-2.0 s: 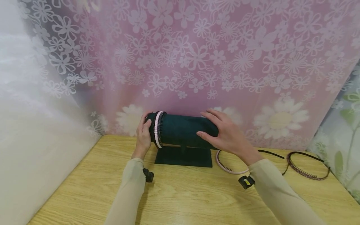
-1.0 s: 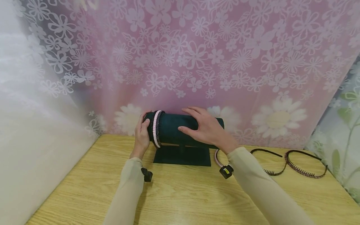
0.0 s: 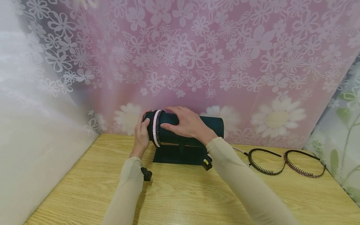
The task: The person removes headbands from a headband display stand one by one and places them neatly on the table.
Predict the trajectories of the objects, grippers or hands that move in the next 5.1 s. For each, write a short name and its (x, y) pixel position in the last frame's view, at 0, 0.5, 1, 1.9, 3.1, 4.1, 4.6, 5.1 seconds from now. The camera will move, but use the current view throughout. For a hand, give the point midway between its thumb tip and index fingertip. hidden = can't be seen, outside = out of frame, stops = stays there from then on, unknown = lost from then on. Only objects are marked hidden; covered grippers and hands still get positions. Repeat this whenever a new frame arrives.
dark toothed headband: (158, 127) (158, 126) (158, 125) (162, 126) (167, 126) (174, 127) (180, 128) (182, 128)
right hand: (168, 117) (163, 119) (163, 119) (165, 120) (169, 122) (177, 123) (183, 123) (185, 123)

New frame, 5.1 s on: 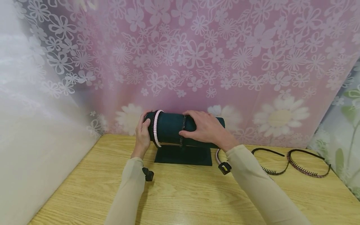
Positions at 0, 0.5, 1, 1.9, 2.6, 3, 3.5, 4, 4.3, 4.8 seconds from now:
dark toothed headband: (183, 128) (186, 129) (192, 130) (200, 131) (204, 131) (206, 131) (210, 132) (215, 132) (217, 132) (220, 132)
right hand: (186, 123) (189, 124) (193, 125) (201, 126) (205, 126) (207, 127) (211, 127) (215, 128) (217, 128) (219, 127)

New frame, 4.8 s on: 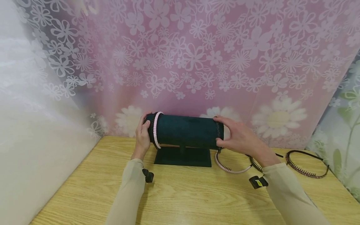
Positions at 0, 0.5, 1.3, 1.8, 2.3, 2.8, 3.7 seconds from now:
dark toothed headband: (219, 133) (220, 132) (221, 132) (227, 131) (239, 136) (256, 151) (279, 166)
right hand: (218, 129) (220, 129) (226, 136) (231, 137) (243, 145) (260, 161) (280, 177)

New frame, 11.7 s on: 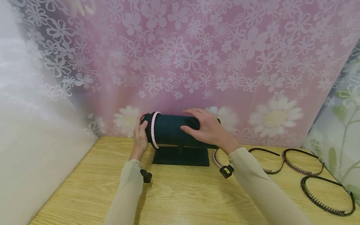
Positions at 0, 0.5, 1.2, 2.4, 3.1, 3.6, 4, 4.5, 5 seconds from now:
pale pink headband: (152, 129) (152, 129) (152, 129) (158, 130) (160, 130) (163, 130) (166, 130) (168, 131) (171, 131)
right hand: (186, 120) (175, 118) (164, 116) (161, 121) (163, 123) (166, 124) (170, 124) (171, 125) (174, 125)

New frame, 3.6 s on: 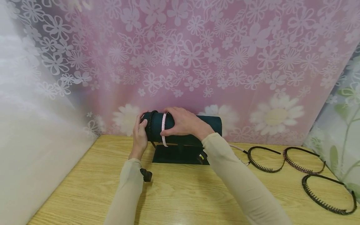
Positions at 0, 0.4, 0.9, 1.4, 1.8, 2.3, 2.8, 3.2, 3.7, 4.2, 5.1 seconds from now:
pale pink headband: (163, 129) (166, 129) (168, 129) (171, 130) (173, 130) (177, 131) (182, 131) (185, 131) (188, 131) (192, 132) (199, 132)
right hand: (166, 123) (170, 123) (171, 123) (174, 124) (176, 124) (180, 124) (184, 125) (188, 125) (191, 125) (194, 126) (201, 126)

